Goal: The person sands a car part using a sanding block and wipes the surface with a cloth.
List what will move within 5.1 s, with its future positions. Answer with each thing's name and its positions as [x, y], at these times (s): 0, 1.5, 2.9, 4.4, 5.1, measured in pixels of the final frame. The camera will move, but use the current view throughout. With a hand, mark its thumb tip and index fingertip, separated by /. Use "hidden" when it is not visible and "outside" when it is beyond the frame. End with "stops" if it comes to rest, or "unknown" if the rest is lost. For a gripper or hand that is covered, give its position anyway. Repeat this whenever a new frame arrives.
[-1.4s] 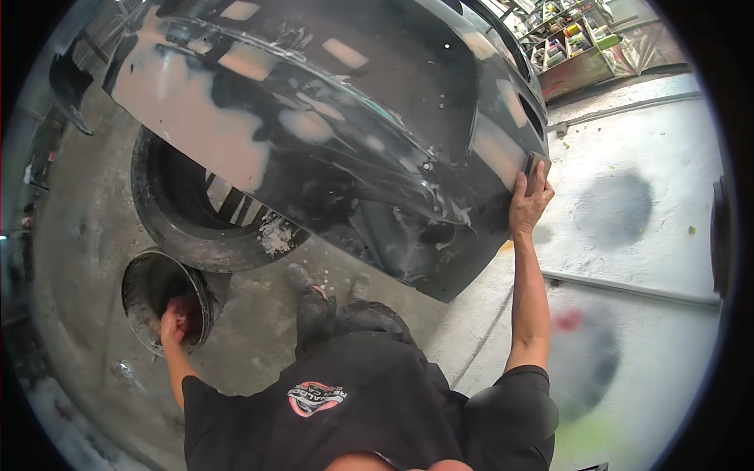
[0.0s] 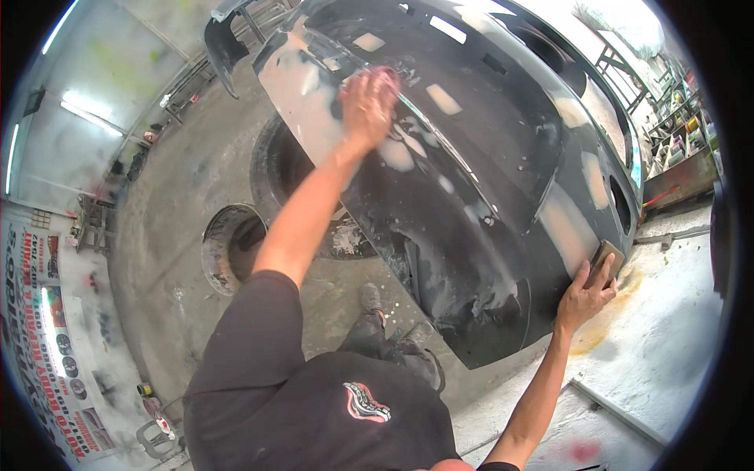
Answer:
brown sanding block: [603, 264] [602, 259] [512, 241] [395, 85] [380, 76]
reddish-pink cloth: [377, 82] [335, 78] [335, 78] [311, 86] [310, 86]
left hand: [391, 95]/[380, 74] [503, 214]/[455, 172] [413, 156]/[362, 121] [328, 78]/[313, 72] [324, 85]/[310, 78]
right hand: [587, 264]/[611, 252] [582, 253]/[609, 245] [492, 251]/[506, 220] [384, 97]/[367, 74] [378, 94]/[361, 71]

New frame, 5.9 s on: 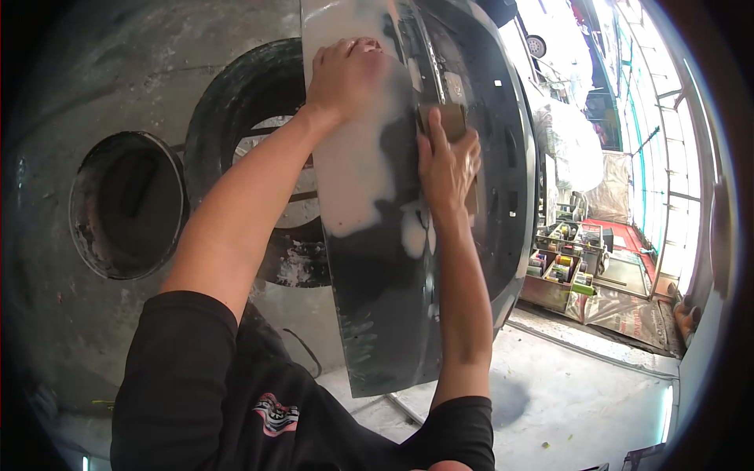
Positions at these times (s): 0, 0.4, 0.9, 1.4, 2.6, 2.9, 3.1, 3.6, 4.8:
brown sanding block: [447, 132] [447, 131] [447, 162] [454, 145] [453, 182] [451, 196] [462, 137] [462, 115] [454, 168]
right hand: [425, 138]/[436, 108] [423, 140]/[435, 109] [422, 166]/[434, 135] [427, 154]/[440, 124] [429, 188]/[441, 157] [430, 210]/[448, 177] [439, 153]/[448, 121] [437, 132]/[447, 102] [434, 178]/[443, 146]

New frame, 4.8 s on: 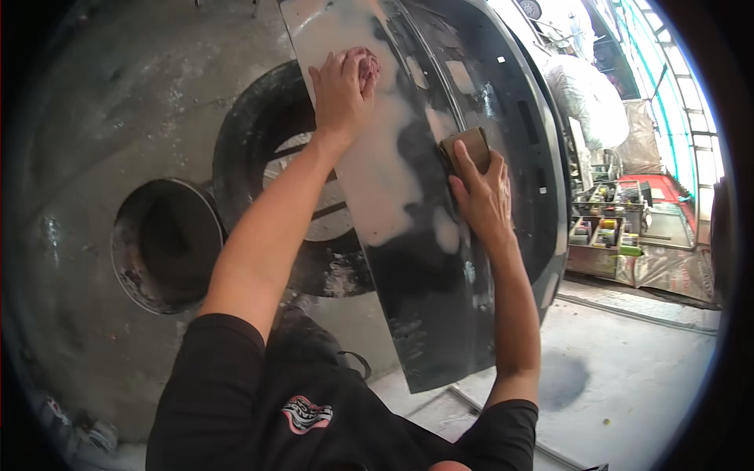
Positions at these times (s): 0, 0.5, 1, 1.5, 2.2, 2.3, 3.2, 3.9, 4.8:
brown sanding block: [470, 154] [471, 140] [473, 129] [466, 113] [458, 133] [466, 117] [464, 102] [458, 132] [462, 136]
right hand: [453, 168]/[454, 135] [452, 159]/[455, 125] [453, 151]/[453, 118] [448, 133]/[449, 101] [440, 148]/[442, 115] [444, 135]/[446, 103] [442, 119]/[446, 91] [436, 143]/[441, 112] [440, 143]/[443, 114]

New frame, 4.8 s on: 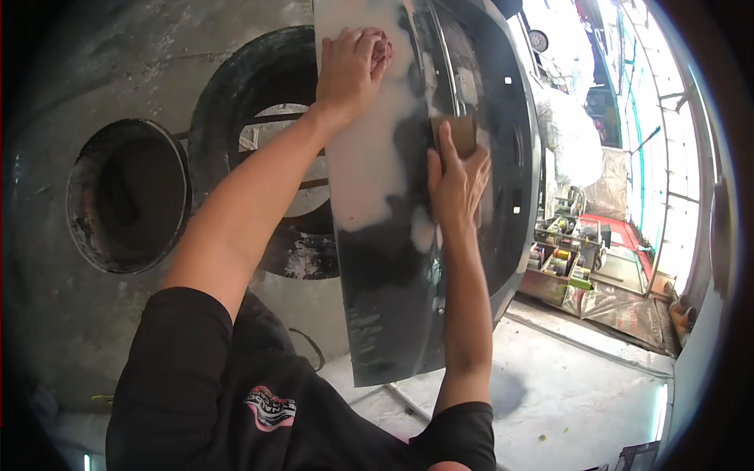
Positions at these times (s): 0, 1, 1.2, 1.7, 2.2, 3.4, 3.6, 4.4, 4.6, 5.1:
brown sanding block: [457, 141] [467, 101] [452, 133] [454, 137] [456, 165] [446, 250] [445, 252] [450, 260] [450, 257] [467, 168]
reddish-pink cloth: [377, 49] [379, 48] [371, 47] [373, 50] [373, 51] [406, 178] [319, 121] [149, 210] [146, 198] [135, 132]
left hand: [384, 59]/[376, 38] [386, 57]/[377, 37] [380, 57]/[370, 36] [382, 59]/[372, 37] [383, 60]/[376, 37] [395, 194]/[412, 177] [317, 132]/[319, 114] [160, 204]/[154, 201] [164, 224]/[159, 222] [157, 121]/[161, 114]
right hand: [433, 143]/[444, 116] [439, 113]/[450, 85] [428, 143]/[438, 115] [432, 145]/[442, 116] [435, 184]/[448, 153] [420, 258]/[451, 242] [419, 257]/[451, 242] [421, 270]/[453, 247] [421, 274]/[455, 242] [444, 191]/[464, 159]

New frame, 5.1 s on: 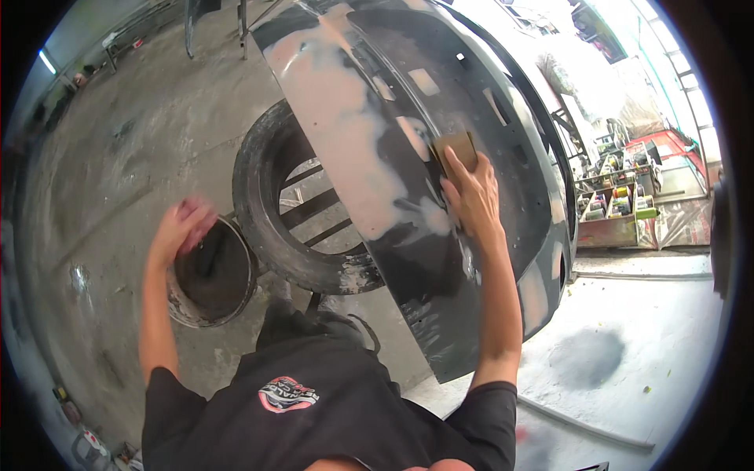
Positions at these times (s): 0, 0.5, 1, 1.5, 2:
brown sanding block: [457, 157] [436, 132] [415, 109] [434, 128] [434, 127]
reddish-pink cloth: [197, 221] [433, 106] [337, 99] [336, 97] [343, 97]
left hand: [211, 210]/[212, 204] [435, 122]/[428, 107] [348, 108]/[334, 86] stops
right hand: [449, 184]/[450, 151] [418, 142]/[421, 120] [414, 138]/[408, 109] [421, 147]/[417, 120] [422, 151]/[421, 121]

